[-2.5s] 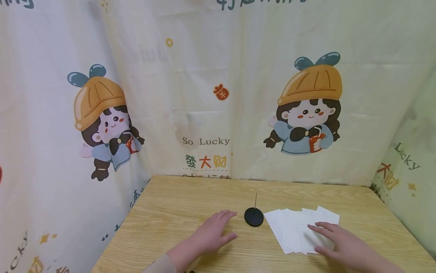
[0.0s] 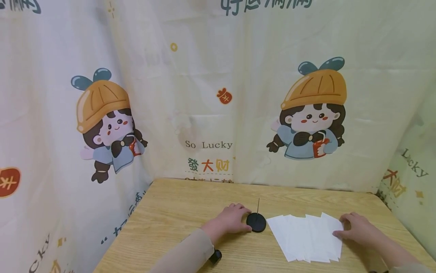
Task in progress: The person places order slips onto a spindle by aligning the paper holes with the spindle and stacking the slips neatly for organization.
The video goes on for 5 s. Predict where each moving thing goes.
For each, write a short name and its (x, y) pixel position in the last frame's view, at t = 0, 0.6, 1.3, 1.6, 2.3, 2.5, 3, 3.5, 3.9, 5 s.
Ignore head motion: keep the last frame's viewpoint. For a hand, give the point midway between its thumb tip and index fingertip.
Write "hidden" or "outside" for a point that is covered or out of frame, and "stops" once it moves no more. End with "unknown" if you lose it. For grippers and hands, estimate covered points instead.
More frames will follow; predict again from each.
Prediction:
white paper order slip: (331, 237) (332, 236) (332, 234) (332, 234) (330, 235) (331, 236) (332, 233) (334, 229) (330, 230) (292, 232)
right hand: (340, 230) (337, 232) (335, 228) (335, 226) (337, 225) (339, 224) (344, 217) (347, 212) (341, 209) (296, 206)

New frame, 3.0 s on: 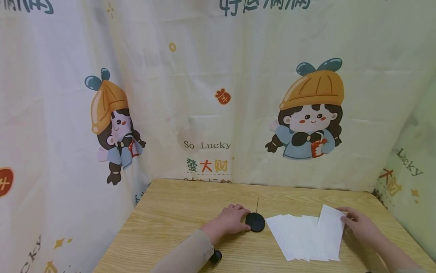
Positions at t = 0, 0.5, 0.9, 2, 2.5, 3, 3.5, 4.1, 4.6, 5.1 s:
white paper order slip: (330, 232) (332, 227) (327, 227) (290, 228) (278, 226) (270, 223) (265, 220) stops
left hand: (251, 223) (251, 224) (251, 224) (249, 220) (250, 212) (253, 204) (258, 199) (260, 200) stops
right hand: (342, 216) (344, 211) (339, 208) (294, 205) (283, 205) (275, 201) (269, 200) stops

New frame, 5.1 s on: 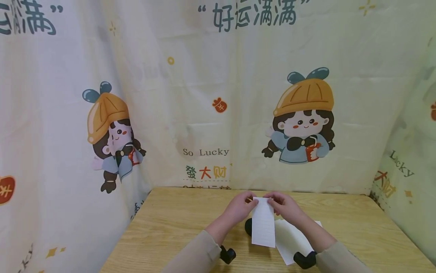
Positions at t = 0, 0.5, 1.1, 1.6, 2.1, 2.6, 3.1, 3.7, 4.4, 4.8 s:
white paper order slip: (263, 222) (264, 222) (266, 222) (265, 222) (265, 222) (264, 223) (265, 227) (264, 231) (264, 234) (265, 238)
left hand: (259, 203) (258, 203) (256, 203) (255, 201) (255, 202) (255, 203) (255, 207) (254, 211) (254, 213) (254, 218)
right hand: (267, 201) (268, 201) (267, 201) (268, 202) (268, 201) (267, 203) (267, 206) (266, 211) (266, 215) (265, 219)

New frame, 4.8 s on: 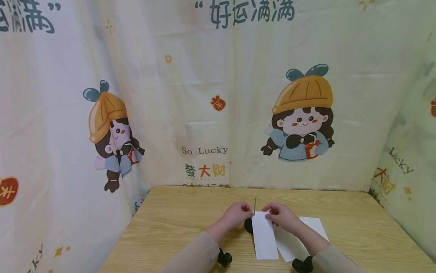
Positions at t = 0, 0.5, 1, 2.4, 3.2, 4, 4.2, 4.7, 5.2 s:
white paper order slip: (316, 227) (316, 227) (316, 227) (316, 227) (318, 239) (317, 238) (319, 239) (321, 237) (322, 233)
left hand: (253, 217) (252, 223) (252, 225) stops
right hand: (264, 217) (265, 223) (265, 225) (310, 223) (316, 225) (319, 228) (318, 227) (322, 220) (324, 213)

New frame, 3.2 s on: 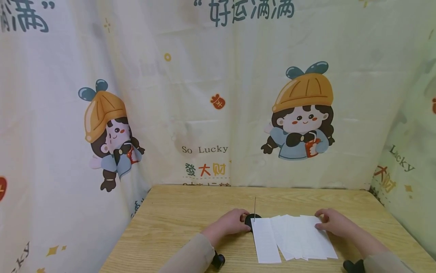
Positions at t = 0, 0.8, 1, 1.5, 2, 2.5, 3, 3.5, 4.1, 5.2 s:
white paper order slip: (318, 237) (318, 237) (319, 238) (321, 236) (322, 231) (319, 230) (308, 230) (300, 229) (284, 222) (270, 219)
left hand: (251, 225) (250, 226) (250, 226) (250, 225) (250, 225) (249, 224) (247, 222) (245, 218) (245, 208) (255, 202)
right hand: (316, 224) (319, 227) (319, 226) (323, 219) (325, 212) (320, 211) (309, 209) (299, 206) (286, 200) (274, 197)

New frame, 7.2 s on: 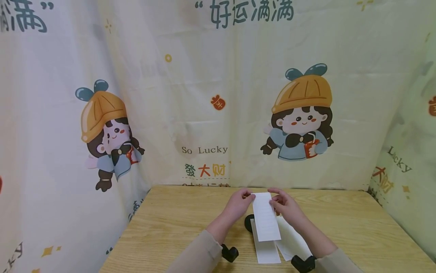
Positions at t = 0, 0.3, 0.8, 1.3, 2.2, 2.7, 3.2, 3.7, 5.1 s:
white paper order slip: (266, 217) (266, 217) (267, 217) (264, 218) (264, 225) (265, 228) (264, 233) (264, 238) (264, 243)
left hand: (256, 199) (255, 198) (254, 198) (255, 199) (254, 207) (254, 210) (253, 215) (253, 219) (251, 225)
right hand: (270, 198) (270, 197) (270, 198) (269, 200) (269, 207) (270, 210) (268, 216) (268, 221) (269, 225)

